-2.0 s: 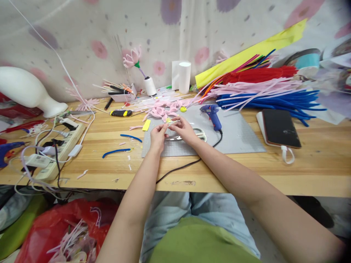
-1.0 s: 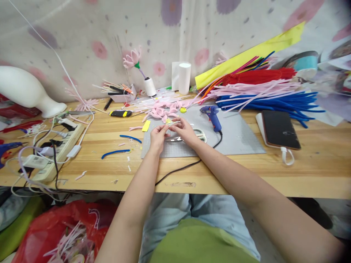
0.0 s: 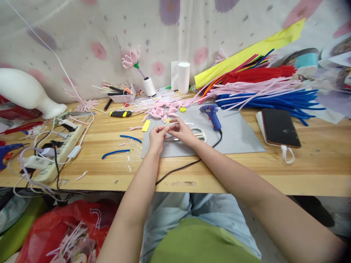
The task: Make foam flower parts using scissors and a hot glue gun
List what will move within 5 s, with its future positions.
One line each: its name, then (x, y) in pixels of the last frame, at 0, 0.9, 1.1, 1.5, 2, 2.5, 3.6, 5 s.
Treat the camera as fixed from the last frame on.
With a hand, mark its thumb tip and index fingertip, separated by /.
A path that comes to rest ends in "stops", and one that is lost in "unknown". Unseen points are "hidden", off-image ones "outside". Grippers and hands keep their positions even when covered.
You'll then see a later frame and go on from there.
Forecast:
left hand: (170, 126)/(165, 129) (174, 128)/(172, 128) (176, 129)/(174, 130) (176, 128)/(166, 122) (175, 129)/(166, 119) (171, 127)/(161, 123) (173, 128)/(163, 123) (169, 129)/(158, 123)
right hand: (167, 132)/(170, 123) (171, 128)/(174, 118) (172, 126)/(175, 118) (173, 125)/(177, 120) (173, 124)/(178, 121) (175, 125)/(176, 117) (176, 128)/(171, 120) (203, 113)/(208, 115)

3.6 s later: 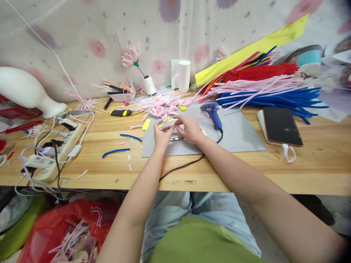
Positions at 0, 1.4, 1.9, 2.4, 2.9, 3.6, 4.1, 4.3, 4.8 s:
blue hot glue gun: (212, 113) (213, 108) (192, 125) stops
right hand: (176, 127)/(171, 119) (204, 111)/(208, 113) (184, 132)/(188, 130) stops

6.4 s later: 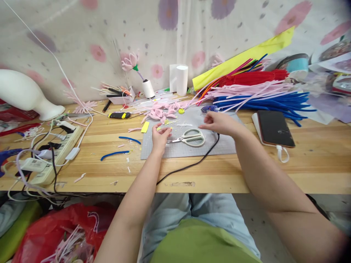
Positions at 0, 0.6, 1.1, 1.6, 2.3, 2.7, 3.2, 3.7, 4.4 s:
white-handled scissors: (187, 138) (187, 138) (187, 138) (187, 138) (187, 138) (187, 138) (187, 138) (185, 138) (183, 130)
thin white stem with yellow foam tip: (163, 128) (164, 128) (163, 129) (159, 130) (153, 131) (157, 130) (167, 129) (161, 128) (162, 122)
right hand: (197, 128)/(205, 124) (172, 130)/(175, 123) (173, 128)/(176, 124) (173, 127)/(175, 124) (173, 126)/(175, 125) (173, 127)/(174, 125) (171, 126)/(173, 127) (190, 139)/(190, 135) (182, 137)/(186, 129)

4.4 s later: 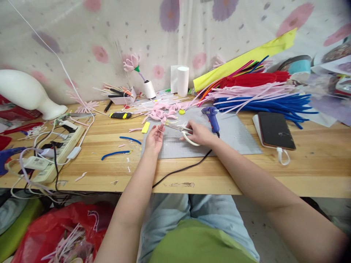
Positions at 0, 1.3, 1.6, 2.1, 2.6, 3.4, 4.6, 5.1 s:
white-handled scissors: (183, 131) (183, 131) (187, 138) stops
thin white stem with yellow foam tip: (163, 123) (164, 124) (153, 128) hidden hidden hidden hidden hidden
left hand: (158, 128)/(156, 126) (162, 129)/(159, 126) (154, 129)/(152, 126) (155, 119)/(146, 116) (170, 117)/(165, 112) (167, 126)/(170, 118) (163, 124)/(161, 120) (173, 132)/(173, 130)
right hand: (182, 137)/(187, 130) (180, 135)/(186, 131) (186, 141)/(189, 133) (188, 141)/(185, 137) (198, 121)/(194, 121) (195, 123)/(191, 121) (181, 126)/(178, 120) (176, 130)/(172, 125)

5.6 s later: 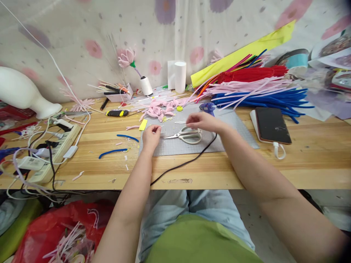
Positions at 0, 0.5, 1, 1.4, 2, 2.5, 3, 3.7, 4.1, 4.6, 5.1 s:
blue hot glue gun: (209, 109) (209, 110) (192, 124) (190, 126) (189, 127) (190, 127) (190, 127) (190, 126) (197, 121) (212, 108) (212, 111)
thin white stem piece: (161, 129) (166, 129) (166, 128) (166, 128) (167, 128) (167, 129) (167, 129) (167, 128) (166, 128) (147, 124) (145, 124)
left hand: (160, 128)/(161, 128) (167, 130)/(168, 131) (166, 129)/(167, 129) (166, 130)/(167, 130) (167, 130)/(168, 130) (167, 130)/(168, 131) (167, 130)/(168, 131) (167, 130)/(169, 131) (167, 128)/(169, 128) (151, 121)/(151, 123) (147, 122)/(148, 122)
right hand: (188, 126)/(189, 125) (200, 115)/(205, 116) (186, 130)/(190, 127) (184, 132)/(188, 130) (184, 133)/(188, 131) (184, 134)/(188, 131) (184, 133)/(188, 131) (185, 132)/(188, 129) (190, 126)/(193, 124) (204, 112)/(210, 113) (200, 126)/(209, 125)

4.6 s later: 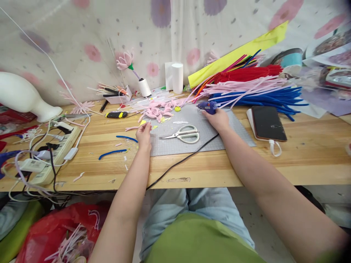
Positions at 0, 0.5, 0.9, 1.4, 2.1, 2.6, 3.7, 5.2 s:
thin white stem piece: (146, 125) (144, 125) (143, 125) (144, 125) (163, 126) (164, 126) (164, 126) (166, 129)
small yellow foam piece: (155, 127) (155, 127) (155, 127) (157, 124) (166, 122) (165, 121) (165, 123) (168, 127)
left hand: (150, 122)/(149, 123) (146, 122)/(146, 123) (146, 122)/(146, 122) (148, 121)/(149, 122) (166, 123)/(165, 124) (166, 123)/(165, 125) (167, 126)/(165, 126) (169, 125)/(167, 128)
right hand: (202, 112)/(208, 112) (197, 125)/(206, 124) (158, 126)/(160, 126) (159, 124)/(161, 125) (170, 123)/(175, 120) (168, 123)/(175, 120) (167, 126)/(173, 120) (170, 126)/(174, 118)

